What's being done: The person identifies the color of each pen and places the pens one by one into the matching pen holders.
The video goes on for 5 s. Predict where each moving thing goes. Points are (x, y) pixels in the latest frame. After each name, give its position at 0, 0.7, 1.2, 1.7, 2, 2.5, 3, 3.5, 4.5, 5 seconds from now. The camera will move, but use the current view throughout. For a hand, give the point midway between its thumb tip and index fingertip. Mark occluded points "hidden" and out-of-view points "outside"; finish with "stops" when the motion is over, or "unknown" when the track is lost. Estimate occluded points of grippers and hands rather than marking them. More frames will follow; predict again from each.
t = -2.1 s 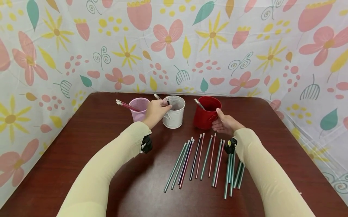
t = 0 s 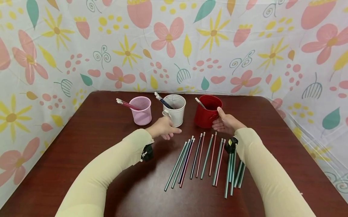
metallic green pencil: (176, 166) (176, 166) (171, 163) (172, 149) (173, 141) (177, 114) (191, 94) (199, 96) (201, 102) (201, 103)
left hand: (182, 133) (184, 155) (182, 156) (181, 148) (181, 140) (183, 114) (195, 92) (204, 94) (206, 103) (207, 104)

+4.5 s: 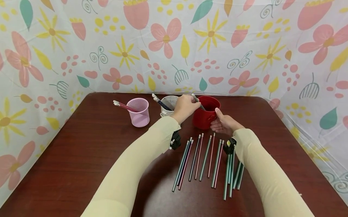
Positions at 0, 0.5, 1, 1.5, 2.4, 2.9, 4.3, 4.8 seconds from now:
metallic green pencil: (181, 166) (181, 166) (181, 166) (181, 166) (181, 166) (181, 166) (175, 137) (177, 110)
left hand: (204, 104) (205, 105) (205, 107) (204, 108) (201, 115) (190, 148) (189, 131) (180, 107)

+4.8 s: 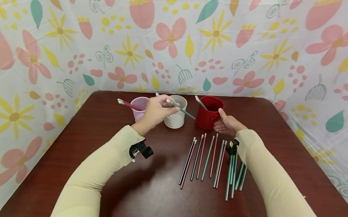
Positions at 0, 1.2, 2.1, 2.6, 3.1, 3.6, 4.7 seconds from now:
metallic green pencil: (181, 110) (202, 99) (204, 104) (202, 103) (202, 103) (202, 103) hidden
left hand: (183, 106) (206, 94) (209, 103) (209, 105) (209, 108) (202, 124) (194, 147)

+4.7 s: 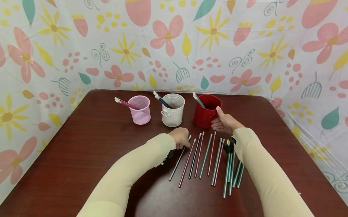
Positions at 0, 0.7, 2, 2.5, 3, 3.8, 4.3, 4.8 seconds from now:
dark blue pencil: (181, 158) (179, 141) (165, 87) (164, 88) (163, 100) (163, 100) (164, 100) hidden
left hand: (192, 146) (190, 139) (170, 84) (167, 85) (169, 100) (167, 102) (170, 108) (193, 145)

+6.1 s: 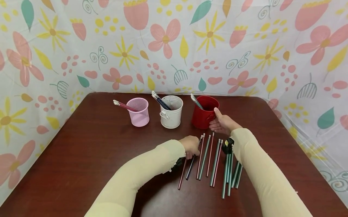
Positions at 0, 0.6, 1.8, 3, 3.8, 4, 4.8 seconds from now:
dark blue pencil: (195, 157) (197, 151) (172, 87) (157, 95) (162, 100) stops
left hand: (202, 154) (206, 147) (179, 85) (166, 98) (169, 104) (169, 104) (174, 115)

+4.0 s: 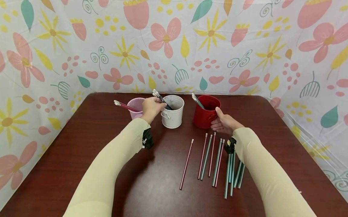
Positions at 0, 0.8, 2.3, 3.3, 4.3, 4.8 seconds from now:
metallic red-pink pencil: (186, 165) (186, 165) (184, 163) (167, 147) (120, 88) (127, 98)
left hand: (170, 104) (175, 115) (193, 153) (179, 143) (124, 85) (131, 96)

